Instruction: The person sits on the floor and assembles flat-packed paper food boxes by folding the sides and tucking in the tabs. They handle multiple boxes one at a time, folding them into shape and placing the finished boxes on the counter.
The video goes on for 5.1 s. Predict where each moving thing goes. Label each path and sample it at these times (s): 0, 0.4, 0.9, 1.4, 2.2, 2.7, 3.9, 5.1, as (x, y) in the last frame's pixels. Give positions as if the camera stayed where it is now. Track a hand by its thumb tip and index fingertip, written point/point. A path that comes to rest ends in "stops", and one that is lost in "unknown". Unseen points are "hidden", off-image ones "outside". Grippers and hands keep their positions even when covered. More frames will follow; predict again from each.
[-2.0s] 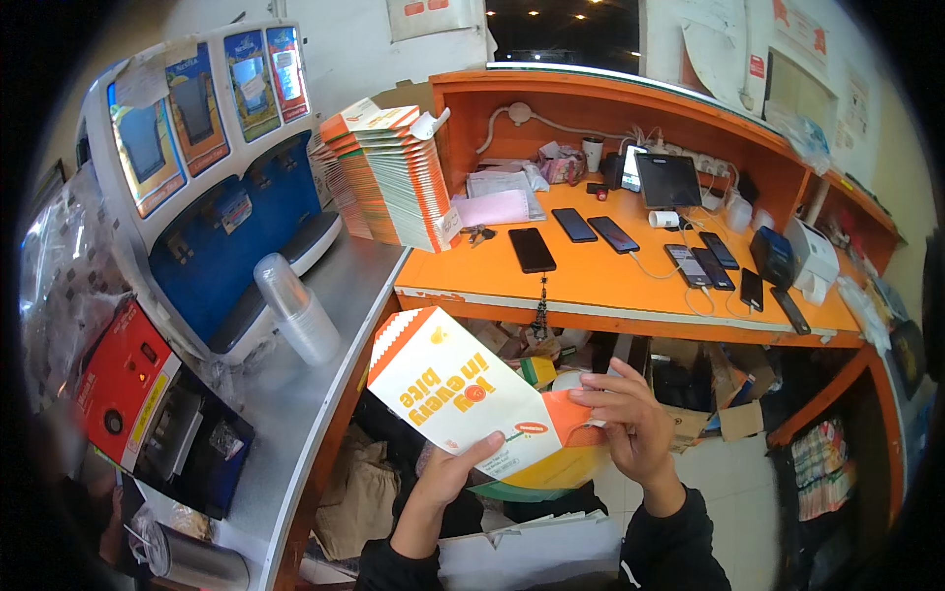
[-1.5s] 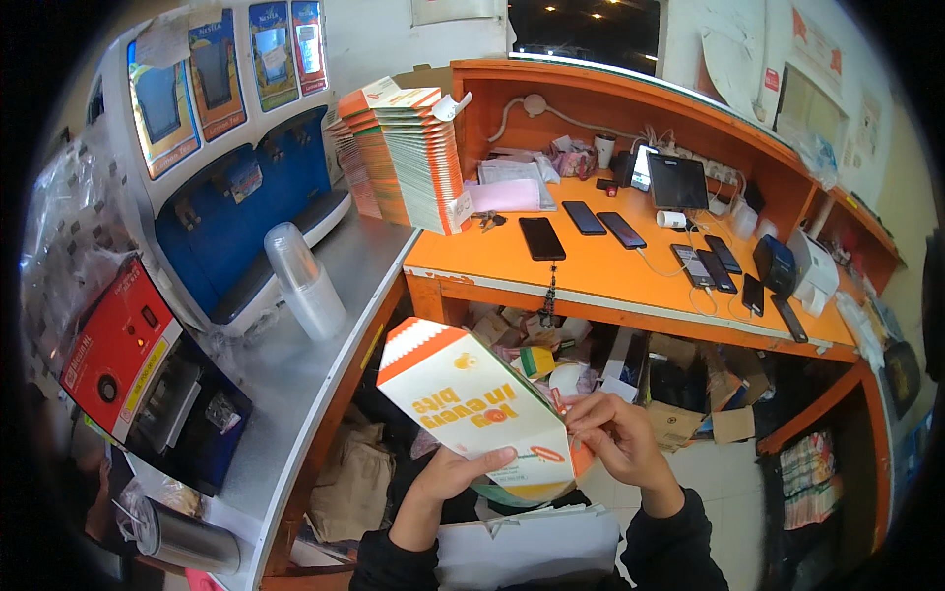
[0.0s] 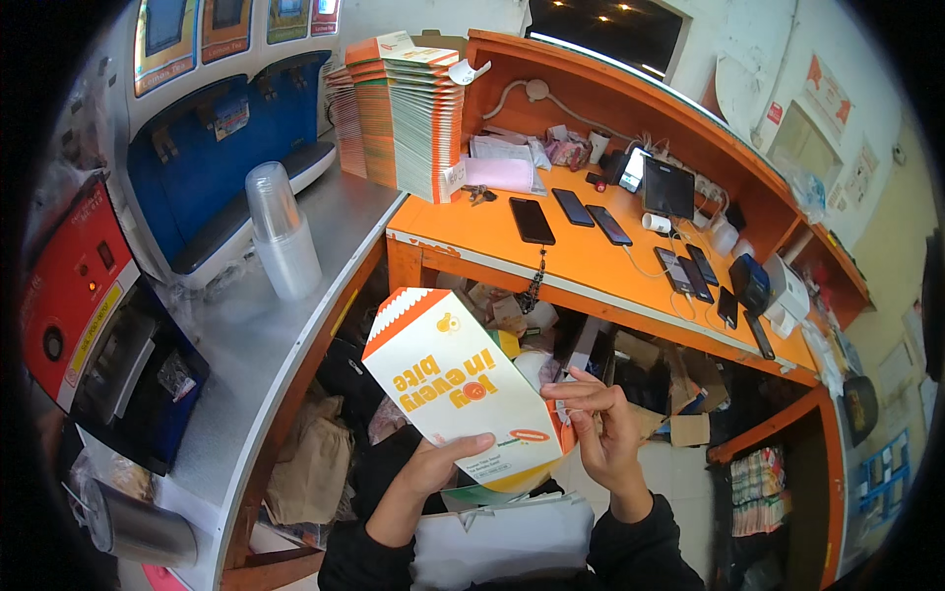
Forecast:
printed paper food box: (465, 393) (471, 398) (477, 404) (492, 417) (531, 390) (440, 369) (421, 360) (541, 385)
left hand: (485, 440)/(486, 398) (486, 443)/(490, 403) (490, 448)/(497, 409) (497, 463)/(505, 420) (505, 445)/(517, 422) (464, 399)/(454, 389) (474, 415)/(466, 396) (472, 397)/(461, 400)
right hand: (567, 411)/(568, 406) (565, 420)/(571, 415) (567, 421)/(572, 417) (563, 456)/(576, 452) (599, 388)/(610, 374) (489, 438)/(504, 411) (487, 441)/(492, 390) (509, 426)/(514, 418)

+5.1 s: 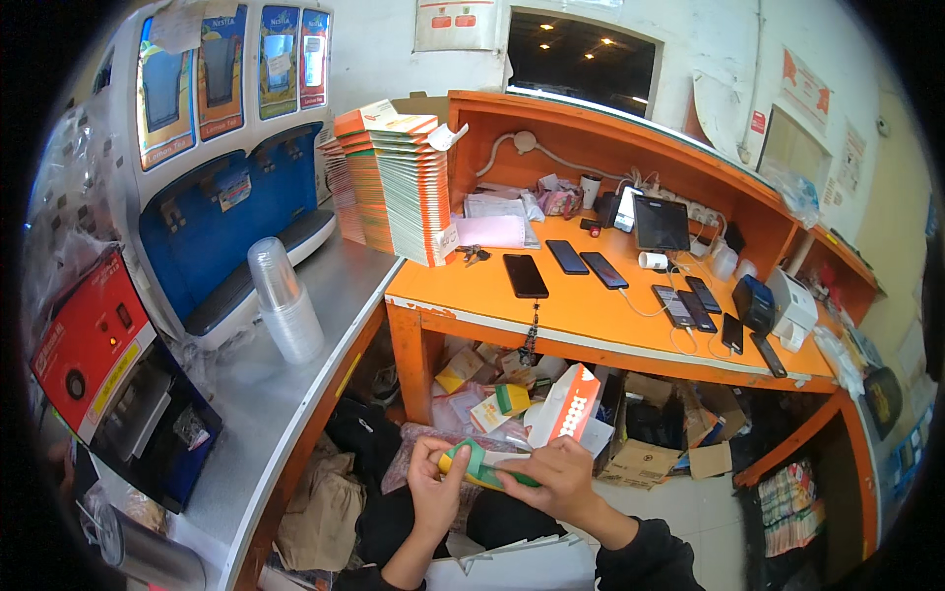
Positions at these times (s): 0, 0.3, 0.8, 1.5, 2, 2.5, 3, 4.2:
printed paper food box: (532, 436) (526, 441) (516, 432) (493, 433) (501, 495) (488, 486) (465, 481) (596, 470)
left hand: (466, 450)/(456, 454) (482, 460)/(474, 470) (497, 480)/(493, 470) (468, 452)/(469, 438) (465, 466)/(468, 461) (486, 466)/(481, 458) (476, 459)/(466, 446) (418, 586)/(408, 556)
right hand: (502, 477)/(504, 469) (498, 486)/(498, 480) (513, 473)/(512, 442) (486, 478)/(492, 447) (518, 452)/(520, 445) (503, 455)/(504, 446) (488, 482)/(480, 455) (571, 481)/(584, 481)

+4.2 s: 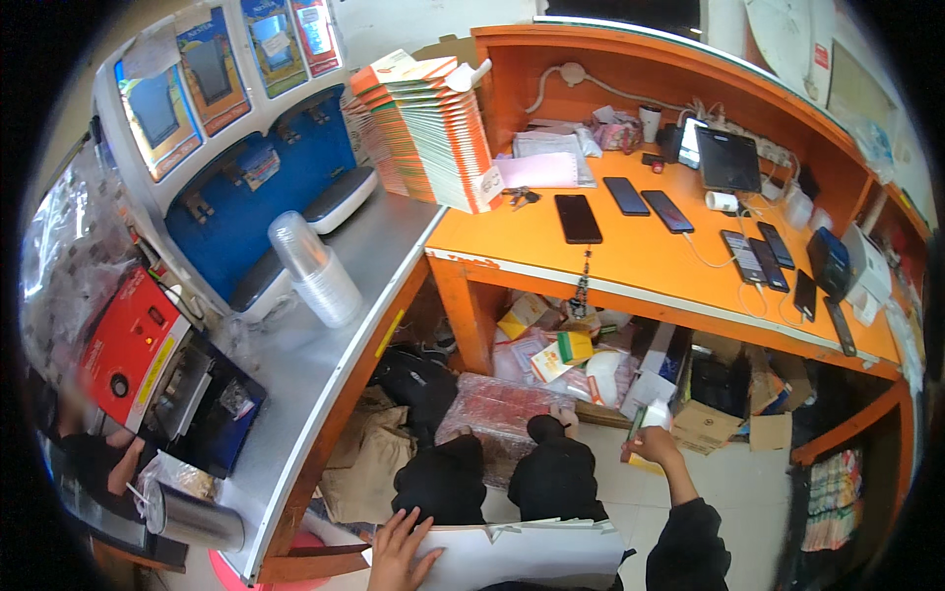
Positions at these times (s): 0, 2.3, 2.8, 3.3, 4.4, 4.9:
printed paper food box: (509, 557) (516, 565) (521, 561) (616, 399) (458, 413) (453, 375)
right hand: (622, 444)/(636, 445) (525, 530)/(520, 514) (530, 526)/(524, 513) (687, 377)/(692, 353) (500, 399)/(509, 391) (513, 398)/(507, 396)

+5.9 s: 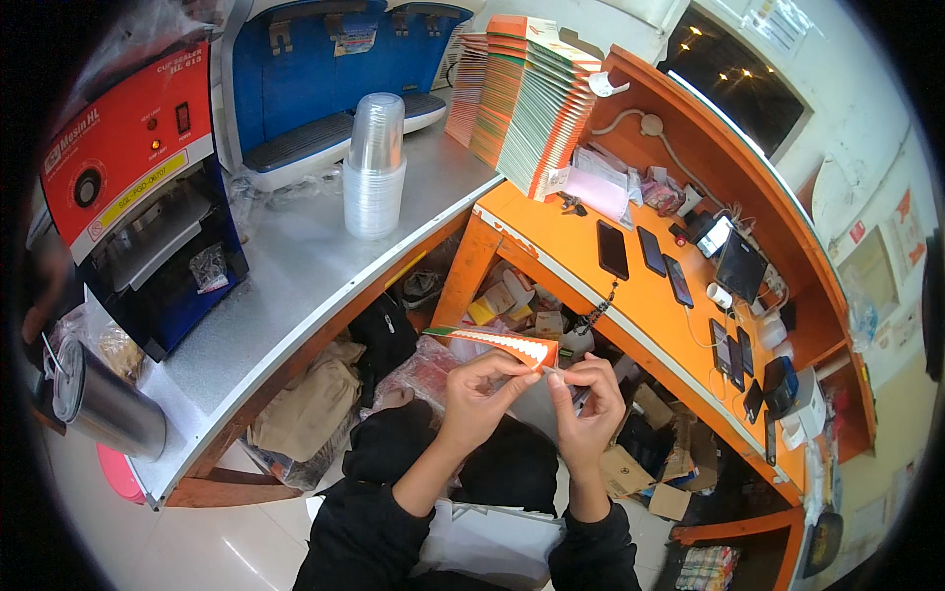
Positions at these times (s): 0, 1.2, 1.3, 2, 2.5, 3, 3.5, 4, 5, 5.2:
printed paper food box: (509, 362) (534, 369) (532, 372) (528, 379) (531, 400) (519, 416) (501, 383) (549, 344) (562, 369) (563, 369)
left hand: (530, 379)/(531, 371) (511, 355)/(514, 344) (521, 362)/(524, 353) (521, 359)/(516, 366) (549, 394)/(540, 395) (535, 404)/(526, 406) (484, 355)/(474, 349) (545, 378)/(542, 367) (546, 398)/(554, 388) (547, 401)/(554, 390)
right hand: (549, 376)/(557, 375) (525, 416)/(535, 380) (542, 398)/(558, 366) (543, 410)/(546, 411) (554, 412)/(563, 409) (539, 421)/(536, 414) (537, 426)/(536, 417) (635, 384)/(641, 371) (637, 428)/(648, 425) (632, 439)/(645, 436)

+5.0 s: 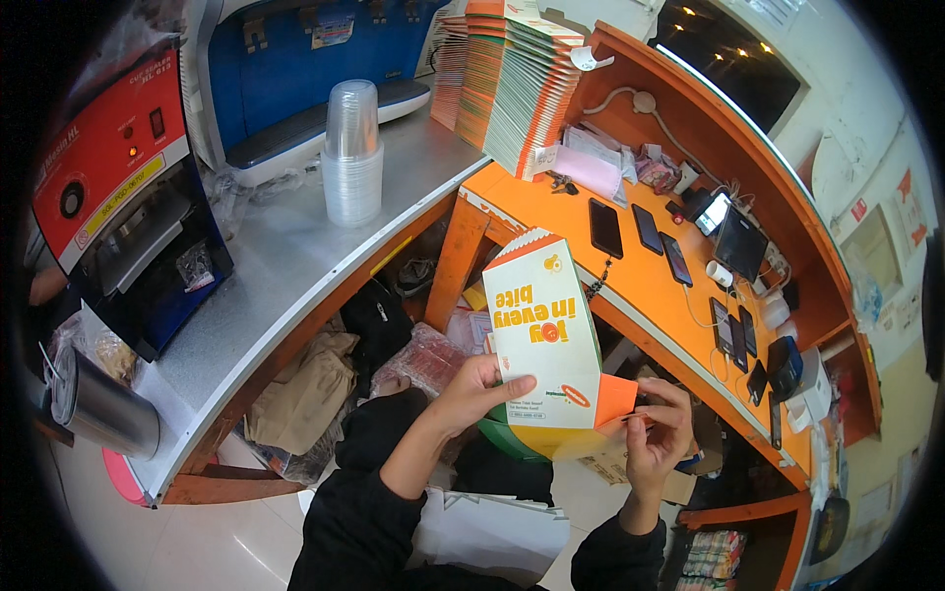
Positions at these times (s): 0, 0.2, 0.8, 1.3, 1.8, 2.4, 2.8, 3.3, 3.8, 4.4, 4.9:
printed paper food box: (549, 352) (549, 352) (548, 349) (554, 353) (553, 354) (554, 354) (553, 355) (551, 368) (546, 354) (512, 405) (504, 409)
left hand: (533, 382)/(543, 372) (534, 386)/(543, 374) (535, 394)/(546, 376) (538, 398)/(550, 381) (535, 397)/(548, 378) (535, 398)/(546, 377) (534, 396)/(546, 376) (535, 403)/(548, 380) (530, 394)/(542, 373) stops
right hand: (630, 414)/(641, 410) (624, 425)/(638, 422) (615, 410)/(624, 409) (614, 417)/(626, 412) (608, 421)/(617, 418) (610, 428)/(617, 423) (608, 422)/(614, 420) (591, 440)/(597, 438) (614, 429)/(626, 419) (616, 385)/(619, 366) (608, 381)/(611, 376)

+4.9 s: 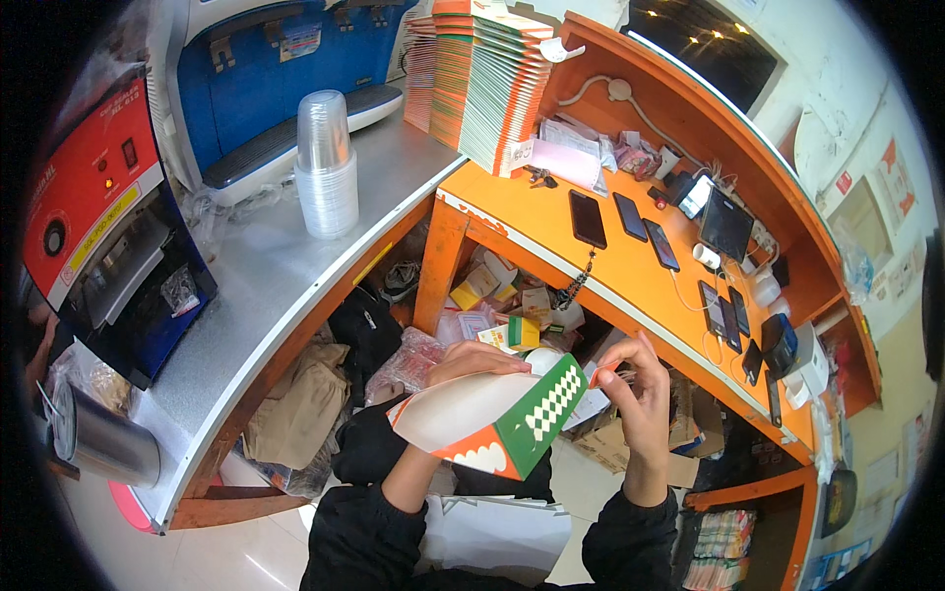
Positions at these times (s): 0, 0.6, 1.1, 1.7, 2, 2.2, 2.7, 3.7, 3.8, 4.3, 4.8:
printed paper food box: (495, 411) (497, 408) (508, 380) (506, 331) (514, 333) (521, 340) (526, 336) (541, 369) (543, 371) (523, 351) (510, 410)
left hand: (513, 397)/(518, 373) (511, 388)/(519, 374) (507, 381)/(508, 365) (509, 367)/(513, 348) (515, 380)/(522, 359) (520, 395)/(529, 369) (521, 397)/(530, 371) unknown
right hand: (597, 376)/(600, 370) (601, 372)/(604, 371) (598, 372)/(605, 369) (615, 380)/(629, 376) (615, 402)/(621, 405) (605, 397)/(613, 393) (609, 393)/(615, 390) (577, 458)/(588, 447) (574, 460)/(586, 449) (606, 436)/(615, 428) (600, 402)/(599, 387)

